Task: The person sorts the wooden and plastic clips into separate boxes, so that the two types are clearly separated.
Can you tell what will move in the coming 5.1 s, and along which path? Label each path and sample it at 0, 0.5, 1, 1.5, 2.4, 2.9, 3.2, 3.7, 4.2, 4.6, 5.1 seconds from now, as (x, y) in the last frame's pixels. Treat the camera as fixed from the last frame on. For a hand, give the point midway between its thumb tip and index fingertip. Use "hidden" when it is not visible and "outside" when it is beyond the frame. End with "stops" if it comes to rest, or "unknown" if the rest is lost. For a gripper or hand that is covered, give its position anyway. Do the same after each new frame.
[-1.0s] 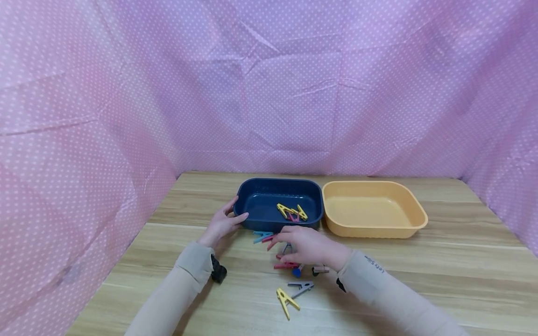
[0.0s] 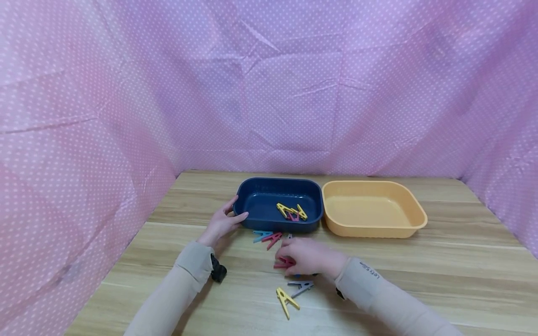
red plastic clip: (286, 263) (286, 264) (285, 265) (284, 260) (293, 236) (300, 216) (306, 207) (306, 195) (303, 193) (303, 193) (310, 204)
right hand: (278, 273) (279, 274) (278, 272) (278, 265) (286, 242) (295, 220) (299, 210) (301, 199) (298, 194) (300, 194) (303, 193)

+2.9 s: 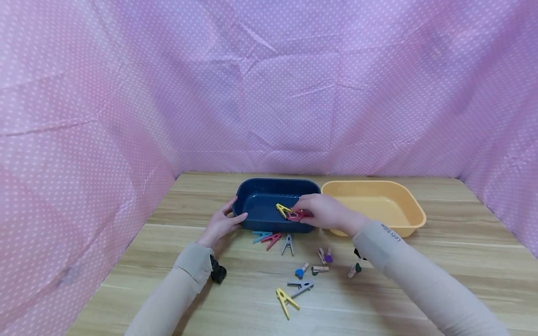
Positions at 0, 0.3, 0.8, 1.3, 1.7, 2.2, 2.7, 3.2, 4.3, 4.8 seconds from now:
red plastic clip: (298, 216) (304, 206) (305, 195) (302, 192) (301, 193) (308, 204) stops
right hand: (294, 220) (298, 210) (299, 199) (296, 194) (299, 194) (301, 193) (301, 196) (297, 206) (286, 241) (280, 268)

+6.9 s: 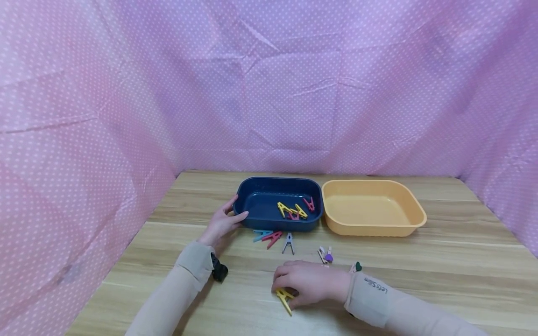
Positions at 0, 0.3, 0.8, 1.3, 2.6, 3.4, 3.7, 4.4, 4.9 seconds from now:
yellow plastic clip: (284, 299) (284, 297) (281, 294) (282, 282) (293, 231) (298, 213) (298, 208) (300, 193) (299, 190)
right hand: (276, 305) (276, 302) (274, 298) (275, 285) (288, 233) (292, 215) (294, 208) (296, 193) (296, 190)

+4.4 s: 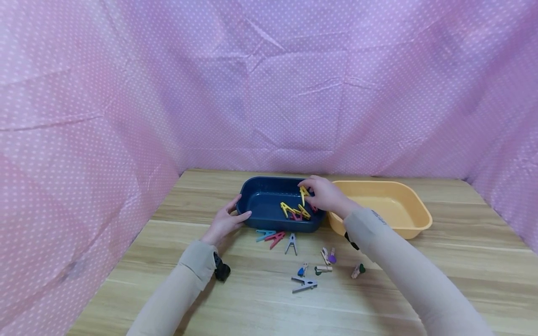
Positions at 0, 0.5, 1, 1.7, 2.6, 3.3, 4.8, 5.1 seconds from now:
right hand: (300, 193) (300, 190) (302, 190) (296, 193) (289, 212) (293, 235) (302, 273) (300, 280)

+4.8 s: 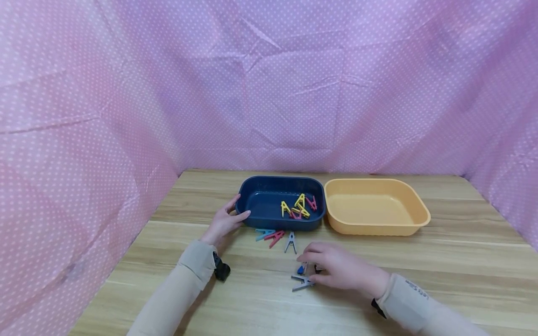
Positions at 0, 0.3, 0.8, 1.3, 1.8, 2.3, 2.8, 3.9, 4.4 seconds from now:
gray plastic clip: (304, 282) (304, 282) (304, 282) (303, 283) (303, 285) (302, 287) (301, 285) (309, 252) (314, 239)
right hand: (301, 273) (299, 279) (300, 284) (299, 288) (300, 292) (301, 295) (301, 291) (308, 261) (313, 248)

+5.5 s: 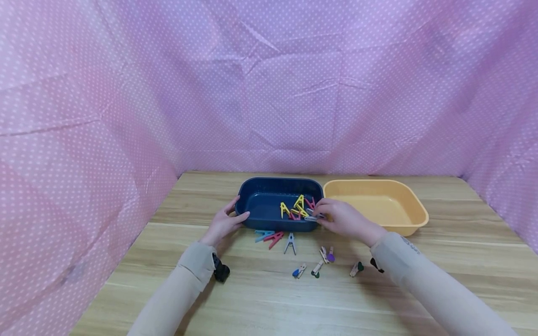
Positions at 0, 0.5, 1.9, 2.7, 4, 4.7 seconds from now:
gray plastic clip: (314, 216) (311, 205) (304, 193) (308, 210) stops
right hand: (314, 222) (308, 209) (304, 199) (302, 200) (287, 229) (281, 243)

